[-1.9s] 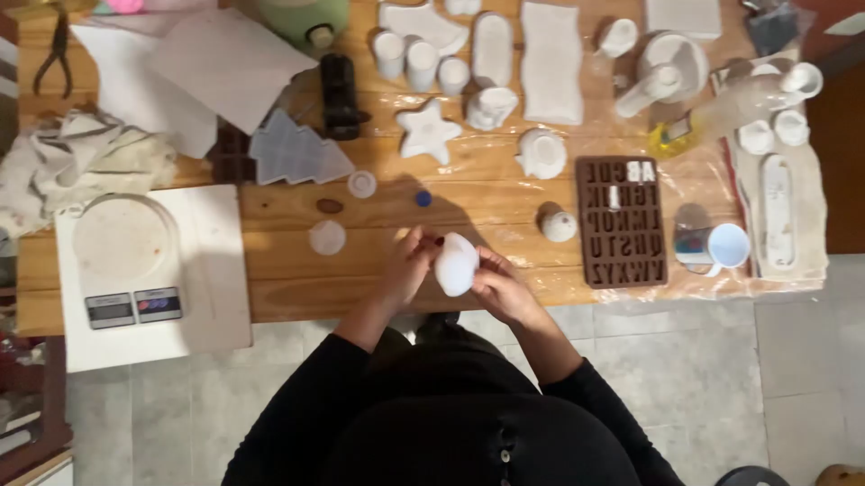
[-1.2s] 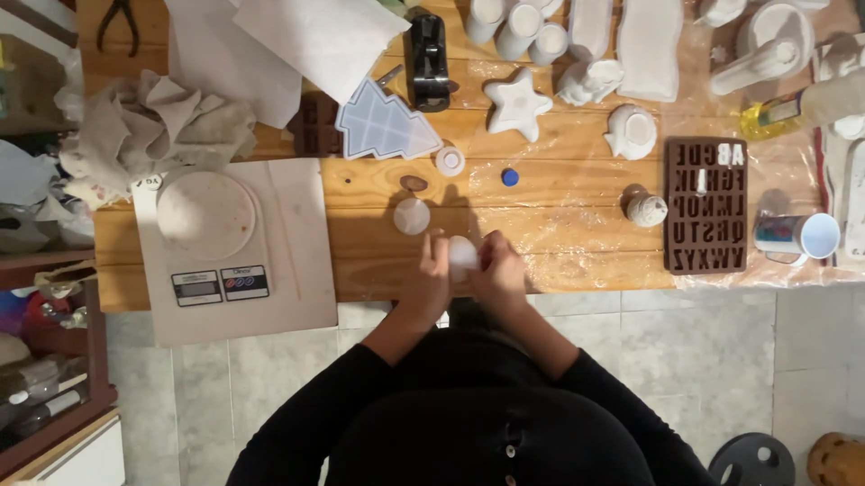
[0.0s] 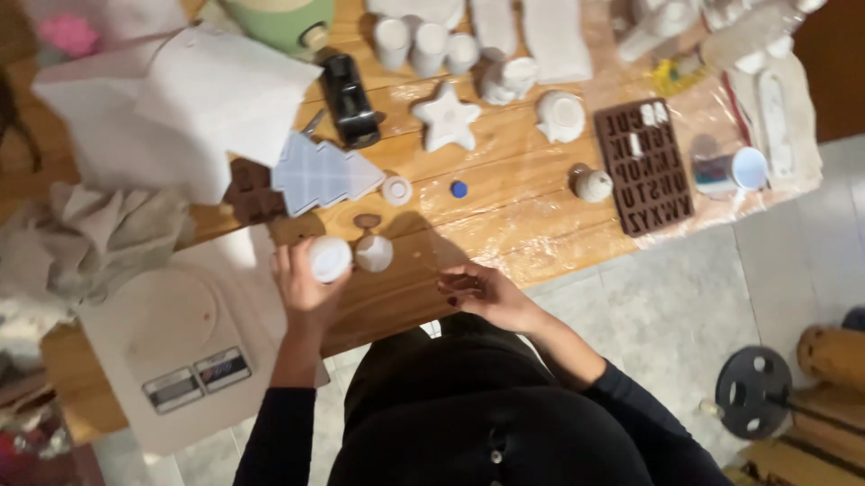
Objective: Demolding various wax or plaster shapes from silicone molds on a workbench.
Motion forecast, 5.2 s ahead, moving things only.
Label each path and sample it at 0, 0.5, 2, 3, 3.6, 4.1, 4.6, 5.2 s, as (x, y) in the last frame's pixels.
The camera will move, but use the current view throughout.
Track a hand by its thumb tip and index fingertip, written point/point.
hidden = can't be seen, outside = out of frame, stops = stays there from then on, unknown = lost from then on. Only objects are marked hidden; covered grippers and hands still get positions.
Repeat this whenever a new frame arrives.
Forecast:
shell-shaped silicone mold: (560, 116) (560, 116) (550, 157) (540, 194) (536, 191) (512, 177) (522, 186) (504, 189)
white cast seashell dish: (561, 115) (561, 115) (552, 156) (542, 194) (540, 192) (516, 176) (526, 185) (507, 188)
left hand: (350, 268)/(316, 243) (333, 265)/(305, 227) (500, 178)/(506, 164) (534, 230)/(533, 216) (532, 228)/(531, 211) (499, 205)/(500, 198) (512, 208)/(515, 201) (498, 216)/(499, 210)
right hand: (459, 303)/(443, 275) (527, 253)/(520, 229) (559, 188)/(573, 110) (550, 227)/(552, 214) (547, 227)/(548, 215) (538, 226)/(529, 232) (543, 217)/(539, 199) (536, 226)/(527, 209)

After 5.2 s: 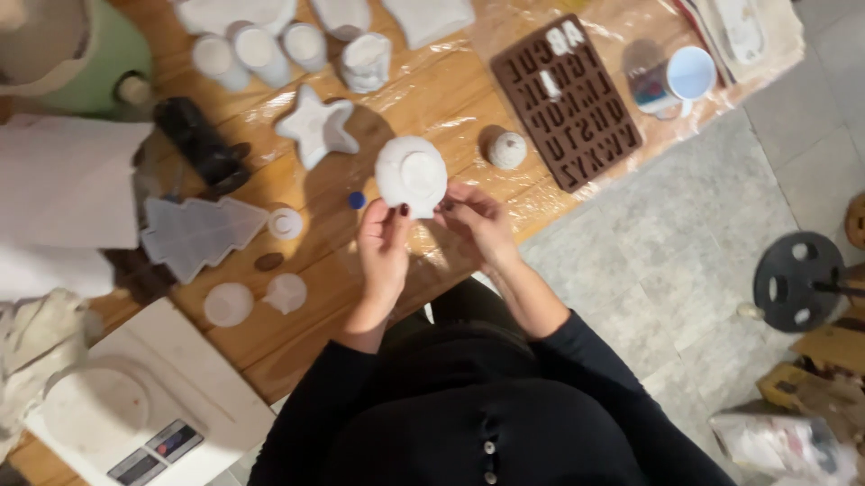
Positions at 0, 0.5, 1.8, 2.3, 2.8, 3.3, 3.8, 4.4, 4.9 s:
shell-shaped silicone mold: (411, 175) (438, 191) (453, 212) (451, 210) (457, 212) (459, 223) (462, 228) stops
white cast seashell dish: (414, 174) (442, 193) (453, 219) (452, 213) (457, 217) (456, 233) stops
left hand: (404, 210)/(407, 202) (418, 223)/(417, 210) (432, 216)/(425, 194) (419, 210)/(419, 185) (411, 212)/(422, 197) (445, 232)/(446, 227) (438, 230)/(443, 222) (440, 224)/(445, 213) (439, 226)/(441, 209)
right hand: (455, 207)/(446, 188) (479, 192)/(464, 187) (486, 221)/(478, 206) (492, 205)/(474, 195) (495, 212)/(484, 203) (477, 231)/(474, 218) (480, 237)/(474, 221) (479, 226)/(471, 219) (479, 224)/(469, 217)

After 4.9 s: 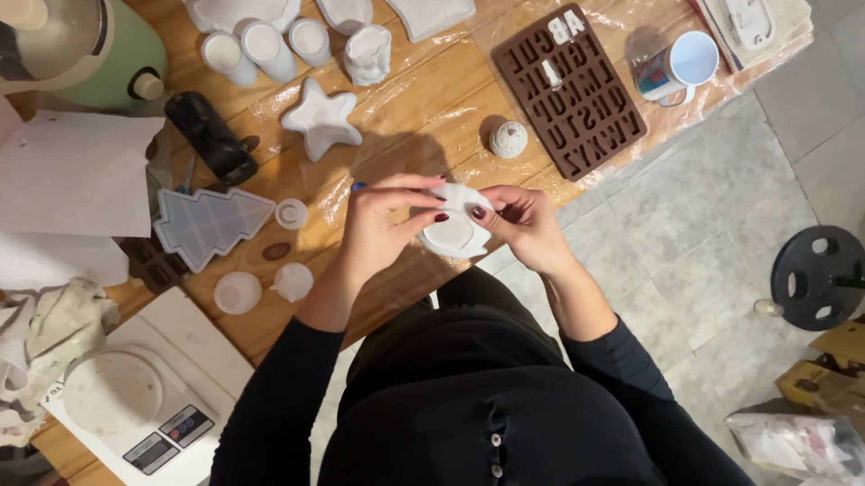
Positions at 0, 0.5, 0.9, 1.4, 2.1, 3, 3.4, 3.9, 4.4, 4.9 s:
shell-shaped silicone mold: (456, 220) (453, 224) (454, 225) (454, 222) (456, 222) (450, 234) (441, 233) (439, 228) (439, 226) (439, 220)
left hand: (437, 215)/(438, 198) (440, 222)/(440, 200) (432, 218)/(435, 205) (433, 212)/(437, 198) (423, 192)/(423, 191) (438, 198)/(441, 185) (434, 199)/(432, 189) (424, 189)/(419, 187) (407, 199)/(411, 183) (403, 197)/(416, 187)
right hand: (477, 213)/(468, 206) (474, 213)/(466, 206) (471, 217)/(464, 210) (472, 212)/(464, 206) (467, 205)/(465, 206) (460, 195)/(457, 189) (457, 193)/(457, 188) (456, 199)/(458, 191) (457, 198)/(461, 192) (463, 192)/(464, 182)

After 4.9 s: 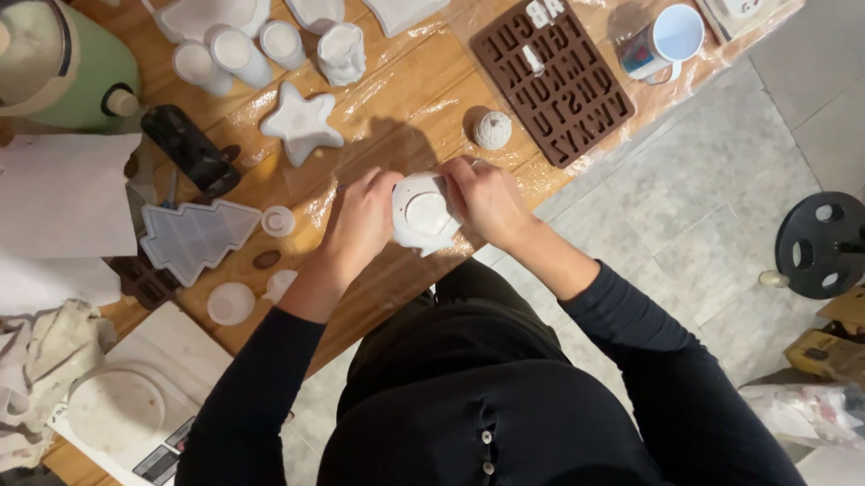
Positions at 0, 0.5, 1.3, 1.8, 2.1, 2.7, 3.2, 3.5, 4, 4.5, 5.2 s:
shell-shaped silicone mold: (426, 213) (427, 198) (426, 201) (430, 187) (425, 163) (415, 167) (415, 167) (428, 172) (431, 177) (419, 158) (423, 171)
white cast seashell dish: (426, 213) (428, 202) (427, 204) (430, 190) (425, 166) (416, 170) (415, 168) (428, 175) (432, 178) (420, 161) (424, 172)
left hand: (388, 192)/(400, 181) (392, 185)/(404, 175) (398, 182)/(422, 180) (417, 155)/(425, 161) (397, 167)/(387, 158) (387, 160)/(383, 155) (376, 156)/(376, 152) (382, 155)/(387, 152) (389, 169)/(405, 163) (413, 168)/(403, 160) (423, 178)/(418, 154)
right hand: (447, 183)/(448, 173) (454, 169)/(447, 165) (455, 172)/(440, 170) (445, 161)/(442, 163) (461, 151)/(453, 154) (447, 160)/(443, 164) (449, 160)/(448, 163) (466, 152)/(463, 153) (466, 144)/(463, 143) (459, 140)/(462, 131) (446, 139)/(446, 131)

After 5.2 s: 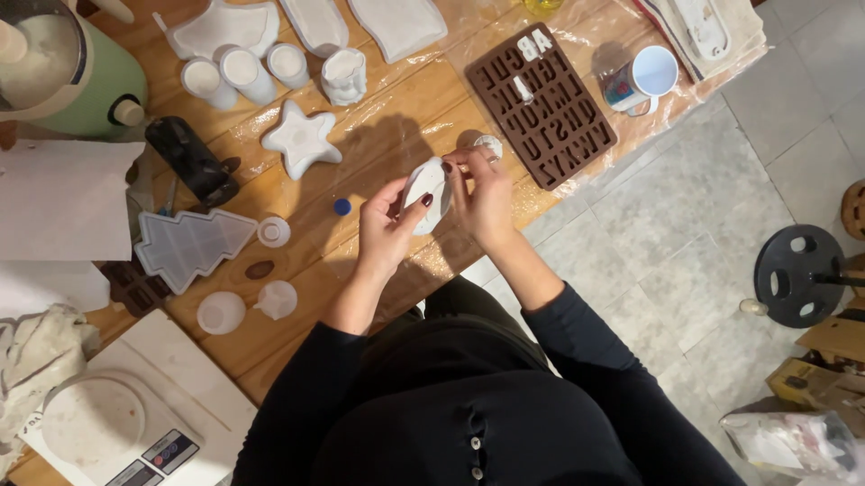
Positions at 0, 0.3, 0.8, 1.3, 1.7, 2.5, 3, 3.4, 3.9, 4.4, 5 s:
shell-shaped silicone mold: (427, 194) (428, 195) (426, 195) (418, 184) (422, 186) (431, 184) (433, 190) (440, 187) (447, 177) (445, 179) (442, 190)
white cast seashell dish: (428, 196) (430, 197) (426, 198) (419, 186) (423, 188) (431, 191) (437, 206) (440, 197) (447, 189) (445, 191) (445, 201)
left hand: (427, 201)/(423, 178) (427, 203)/(424, 180) (416, 204)/(417, 177) (408, 198)/(411, 173) (408, 198)/(411, 173) (438, 219)/(427, 173) (422, 190)/(421, 183) (442, 199)/(428, 173) (422, 208)/(420, 189) (414, 197)/(407, 184) (408, 204)/(413, 187)
right hand: (451, 165)/(451, 158) (453, 171)/(451, 159) (462, 167)/(460, 164) (460, 159)/(451, 156) (464, 155)/(456, 158) (458, 182)/(444, 176) (446, 216)/(439, 181) (458, 203)/(450, 178) (455, 205)/(456, 174) (455, 208)/(447, 176) (464, 215)/(442, 186)

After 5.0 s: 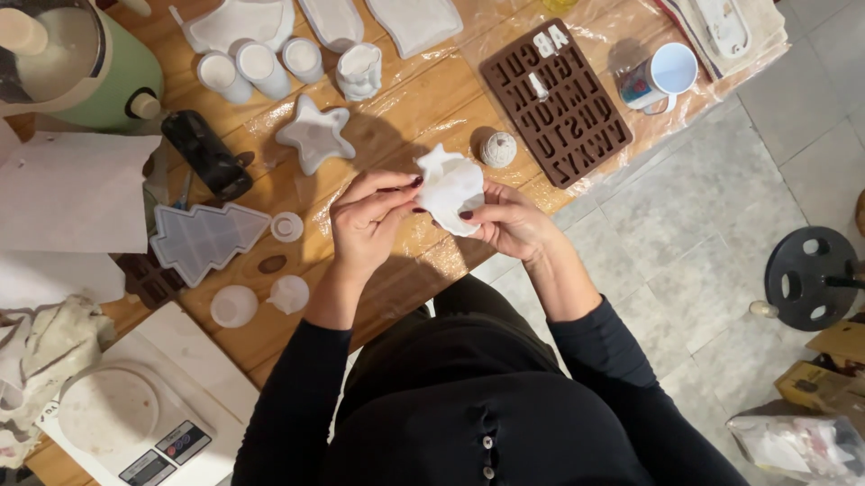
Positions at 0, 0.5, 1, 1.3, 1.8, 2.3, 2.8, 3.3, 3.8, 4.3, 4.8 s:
shell-shaped silicone mold: (450, 188) (445, 179) (467, 183) (463, 183) (427, 155) (465, 154) (402, 132) (401, 135) (387, 136) (406, 138) (342, 173)
white cast seashell dish: (453, 198) (449, 195) (470, 205) (464, 207) (453, 194) (484, 173) (474, 177) (476, 175) (475, 176) (484, 188) (478, 163)
left hand: (416, 201)/(420, 185) (399, 175)/(397, 168) (452, 216)/(465, 171) (464, 190)/(460, 174) (422, 145)/(416, 138) (454, 208)/(443, 156) (386, 144)/(385, 128) (419, 167)/(410, 146) (399, 160)/(384, 130) (388, 145)/(389, 121) (332, 179)/(337, 154)
right hand: (472, 214)/(450, 183) (459, 211)/(451, 180) (458, 216)/(467, 179) (445, 225)/(456, 190) (460, 217)/(462, 178) (477, 194)/(483, 158) (480, 196)/(481, 159) (482, 193)/(484, 159) (493, 191)/(483, 165) (504, 196)/(485, 160) (499, 174)/(496, 145)

